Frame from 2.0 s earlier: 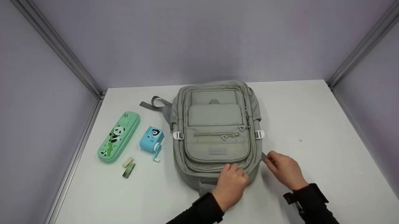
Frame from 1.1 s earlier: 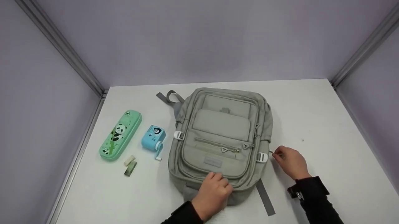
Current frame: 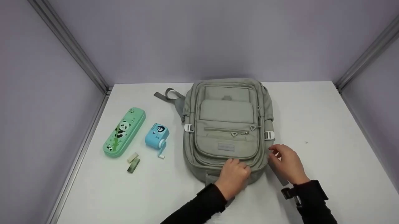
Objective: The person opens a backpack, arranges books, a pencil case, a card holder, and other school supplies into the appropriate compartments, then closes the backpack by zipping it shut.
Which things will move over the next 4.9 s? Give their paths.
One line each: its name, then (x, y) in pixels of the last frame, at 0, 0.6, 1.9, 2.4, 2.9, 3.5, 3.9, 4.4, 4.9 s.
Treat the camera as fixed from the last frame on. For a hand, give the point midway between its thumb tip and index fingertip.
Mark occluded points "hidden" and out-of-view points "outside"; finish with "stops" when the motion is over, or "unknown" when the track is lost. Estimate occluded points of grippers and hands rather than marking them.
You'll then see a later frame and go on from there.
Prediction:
left hand: (246, 169) (211, 165) (198, 164) (198, 165) (199, 166) (200, 167) (199, 168) (249, 172) (255, 168)
right hand: (269, 150) (264, 129) (261, 116) (265, 118) (267, 138) (258, 167) (256, 166) (264, 144) (259, 149)

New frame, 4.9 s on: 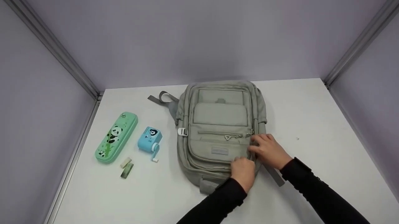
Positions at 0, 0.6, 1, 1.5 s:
left hand: (248, 167) (234, 169) (194, 163) (180, 155)
right hand: (252, 149) (254, 148) (256, 147) (258, 143)

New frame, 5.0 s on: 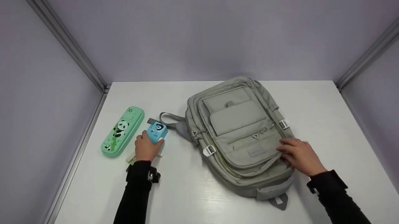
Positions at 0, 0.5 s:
right hand: (279, 150) (279, 136)

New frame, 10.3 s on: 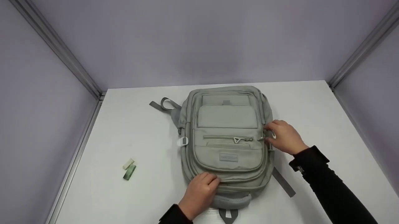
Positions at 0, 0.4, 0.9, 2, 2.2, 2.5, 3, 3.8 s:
left hand: (218, 180) (204, 166) (203, 161) (202, 161) (203, 161) (204, 161) (250, 176) unknown
right hand: (266, 133) (264, 137) (267, 141) (255, 174) (252, 171) (253, 173) (262, 146) unknown

